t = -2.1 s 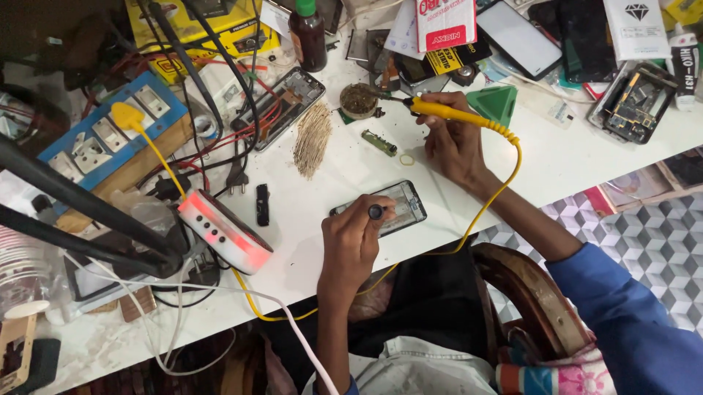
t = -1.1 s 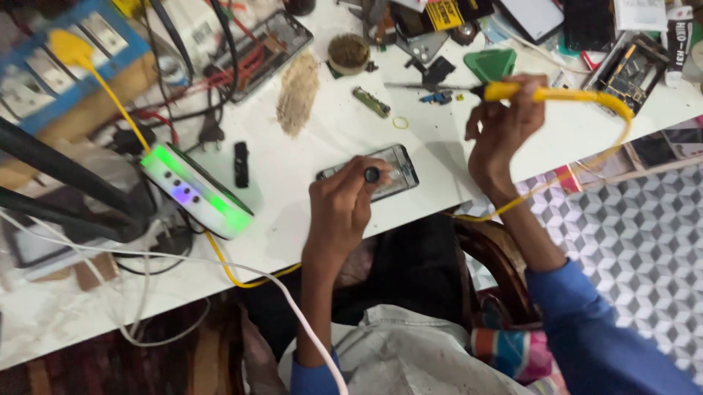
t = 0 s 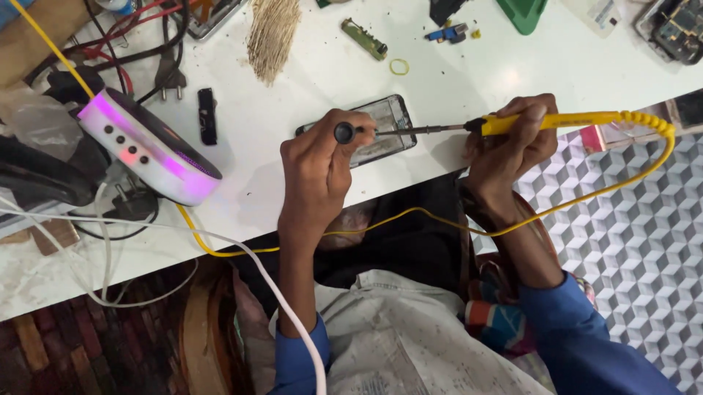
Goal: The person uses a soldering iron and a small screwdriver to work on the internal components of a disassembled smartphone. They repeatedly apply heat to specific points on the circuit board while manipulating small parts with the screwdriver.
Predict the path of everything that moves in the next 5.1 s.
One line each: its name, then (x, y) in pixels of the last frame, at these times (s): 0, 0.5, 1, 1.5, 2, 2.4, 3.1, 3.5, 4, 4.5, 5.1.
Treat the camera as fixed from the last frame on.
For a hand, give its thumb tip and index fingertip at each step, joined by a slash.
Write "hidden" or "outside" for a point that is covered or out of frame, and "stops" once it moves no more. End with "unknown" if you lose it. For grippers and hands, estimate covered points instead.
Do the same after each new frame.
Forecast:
yellow soldering iron: (507, 125) (513, 127) (520, 126) (510, 124) (508, 127) (491, 132) (475, 107) (464, 117) (457, 118) (437, 141) (461, 129)
small screwdriver with black cap: (347, 133) (349, 140) (354, 143) (351, 143) (357, 144) (344, 122) (369, 96) (360, 104) (352, 114) (340, 118) (344, 126)
left hand: (352, 122)/(365, 120) (365, 125)/(370, 125) (369, 132)/(375, 130) (367, 130)/(372, 130) (365, 129)/(373, 130) (350, 121)/(361, 118) (360, 111)/(374, 92) (357, 118)/(368, 111) (350, 123)/(362, 117) (344, 119)/(362, 118) (342, 129)/(360, 122)
right hand: (544, 108)/(508, 115) (555, 118)/(518, 116) (568, 124)/(526, 120) (550, 118)/(510, 118) (542, 109)/(509, 123) (489, 105)/(483, 122) (439, 87)/(443, 105) (423, 110)/(439, 111) (422, 123)/(429, 114) (403, 140)/(420, 133) (425, 121)/(430, 124)

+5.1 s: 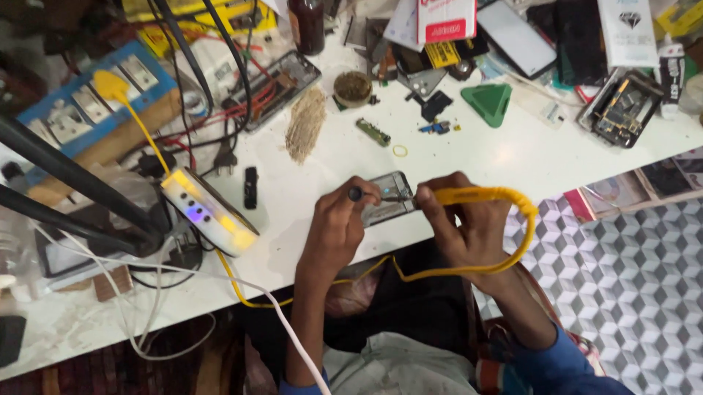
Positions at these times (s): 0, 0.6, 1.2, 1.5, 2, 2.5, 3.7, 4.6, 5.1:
yellow soldering iron: (450, 195) (503, 193) (526, 171) (523, 171) (524, 166) (522, 163) stops
small screwdriver with black cap: (358, 194) (358, 196) (345, 198) (350, 216) (354, 200) (330, 200) (336, 209) (329, 210) (349, 193)
small dark circuit board: hidden hidden (391, 201) (412, 204) (419, 204) (406, 200) (406, 200) (406, 200) (399, 207)
left hand: (357, 197)/(371, 191) (354, 195)/(371, 191) (347, 195)/(364, 195) (366, 209)/(376, 213) (366, 195)/(381, 196) (342, 198)/(354, 200) (347, 201)/(360, 201) (343, 205)/(353, 205) (362, 189)/(370, 191)
right hand: (422, 189)/(426, 192) (500, 171)/(489, 178) (543, 166)/(529, 162) (539, 167)/(524, 163) (543, 161)/(522, 159) (541, 157)/(522, 157) stops

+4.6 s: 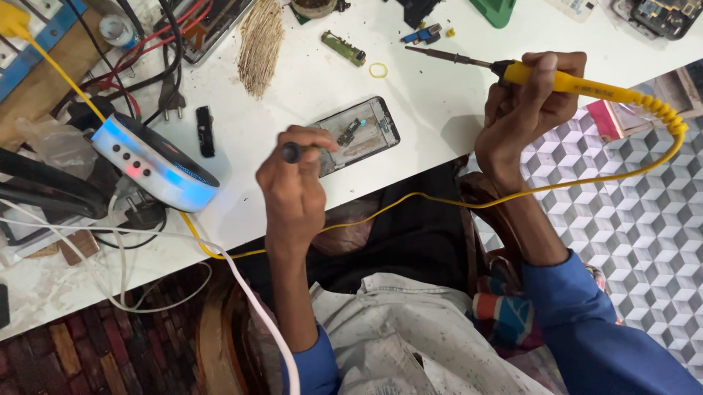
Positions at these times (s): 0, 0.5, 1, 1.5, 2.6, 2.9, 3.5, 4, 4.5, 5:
yellow soldering iron: (529, 76) (528, 75) (519, 84) (529, 79) (515, 81) (505, 71) (520, 81) (499, 110) (505, 106) (506, 99)
small screwdriver with black cap: (295, 151) (318, 130) (327, 133) (326, 136) (325, 131) (320, 136) (314, 133) (324, 134) (333, 135) (331, 124)
small dark circuit board: (349, 133) (351, 143) hidden hidden (338, 135) (339, 133) (343, 130) (339, 129) (331, 134) (335, 130)
left hand: (312, 144)/(324, 143) (331, 123)/(343, 125) (336, 135)/(349, 129) (334, 139)/(347, 139) (334, 131)/(345, 124) (328, 134)/(338, 124) (325, 131)/(336, 116) (334, 137)/(345, 119) (338, 140)/(349, 125) (344, 126)/(354, 115)
right hand: (557, 62)/(529, 71) (552, 60)/(527, 68) (537, 65)/(519, 78) (549, 62)/(529, 76) (544, 69)/(519, 71) (511, 80)/(512, 59) (549, 72)/(512, 74) (519, 90)/(495, 102) (528, 88)/(504, 97) (526, 84)/(500, 97)

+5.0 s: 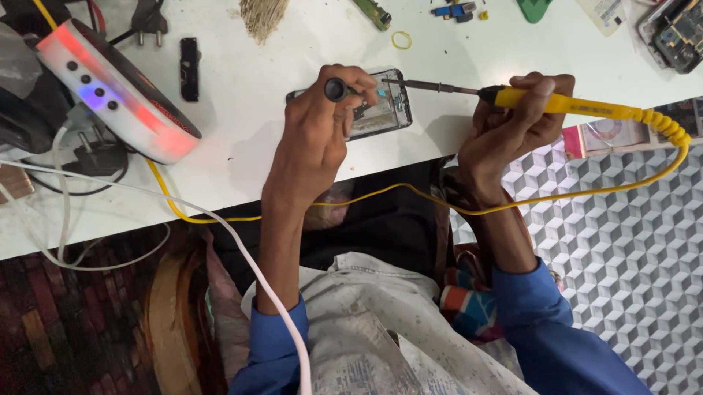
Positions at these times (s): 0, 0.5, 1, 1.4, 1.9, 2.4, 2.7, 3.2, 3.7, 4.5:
yellow soldering iron: (523, 100) (517, 106) (514, 104) (516, 101) (498, 110) (499, 111) (489, 93) (468, 57) (472, 54) (477, 51)
small screwdriver with black cap: (341, 90) (305, 107) (322, 103) (317, 104) (328, 102) (339, 102) (336, 93) (341, 87) (338, 94) (344, 100)
left hand: (355, 95)/(367, 85) (320, 106)/(339, 103) (330, 97)/(353, 92) (331, 102)/(351, 95) (346, 99)/(358, 94) (347, 103)/(367, 93) (346, 98)/(366, 84) (342, 108)/(362, 73) (341, 103)/(361, 75) (349, 102)/(366, 85)
right hand: (549, 88)/(515, 96) (546, 93)/(514, 98) (545, 92)/(510, 96) (548, 93)/(512, 96) (522, 113)/(495, 97) (523, 103)/(498, 96) (485, 77)/(471, 82) (456, 35)/(449, 32) (457, 36)/(451, 53) (458, 31)/(455, 53)

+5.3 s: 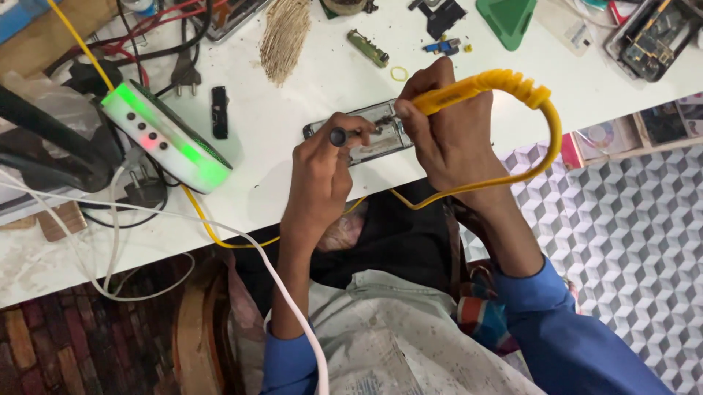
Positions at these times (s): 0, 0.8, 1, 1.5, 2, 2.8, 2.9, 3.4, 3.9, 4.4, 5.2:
yellow soldering iron: (437, 100) (432, 83) (428, 85) (424, 101) (444, 103) (439, 82) (440, 79) (446, 87) (525, 99) (470, 23) (425, 9)
small screwdriver with black cap: (344, 135) (339, 133) (340, 136) (332, 139) (337, 122) (323, 108) (325, 109) (320, 116) (322, 125) (317, 129) (320, 133)
small dark circuit board: (380, 128) (376, 130) (375, 129) (375, 128) (374, 127) (366, 129) stops
left hand: (343, 138)/(365, 126) (342, 135)/(359, 111) (341, 149)/(363, 135) (336, 144)/(356, 128) (345, 120)/(362, 107) (326, 114)/(334, 108) (332, 117)/(336, 111) (332, 119)/(337, 112) (325, 134)/(339, 120) (326, 133)/(335, 124) (321, 138)/(333, 119)
right hand: (396, 98)/(409, 94) (396, 86)/(413, 92) (394, 101)/(416, 104) (391, 106)/(398, 110) (405, 108)/(402, 101) (403, 76)/(414, 83) (401, 71)/(412, 79) (413, 91)/(413, 92) (543, 89)/(520, 89) (470, 30)/(477, 14) (420, 19)/outside

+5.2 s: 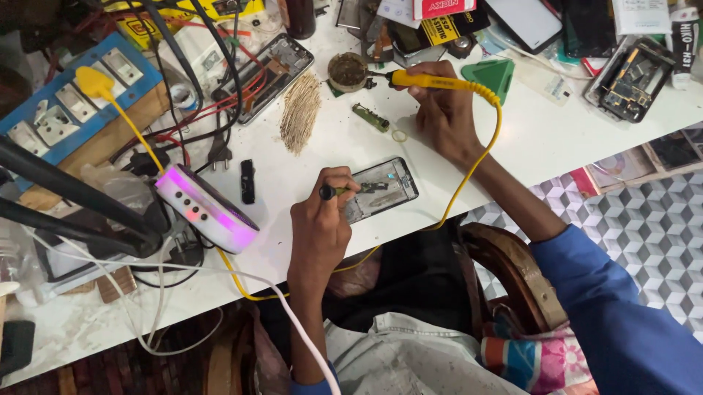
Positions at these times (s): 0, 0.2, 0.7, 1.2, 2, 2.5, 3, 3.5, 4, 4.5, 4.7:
yellow soldering iron: (417, 80) (418, 79) (506, 153) (490, 155) (479, 162) (477, 163) (477, 165) (452, 191) (510, 175) (499, 168) (498, 170)
small screwdriver with black cap: (334, 192) (333, 192) (330, 191) (330, 195) (333, 197) (332, 197) (331, 199) (337, 202) (339, 200) (333, 205) (331, 206)
left hand: (335, 196)/(344, 180) (334, 197)/(344, 180) (338, 191)/(345, 183) (340, 193)/(346, 185) (340, 193)/(345, 183) (340, 196)/(345, 185) (337, 197)/(343, 187) (342, 201)/(349, 190) (350, 200)/(348, 192) (341, 199)/(344, 190) (340, 202)/(343, 192)
right hand: (414, 88)/(416, 73) (416, 86)/(417, 72) (532, 135)/(517, 142) (512, 139)/(499, 145) (496, 148)/(486, 150) (494, 148)/(486, 152) (494, 148)/(481, 156) (438, 181)/(429, 182) (537, 163)/(528, 166) (529, 152)/(515, 160) (525, 155)/(511, 162)

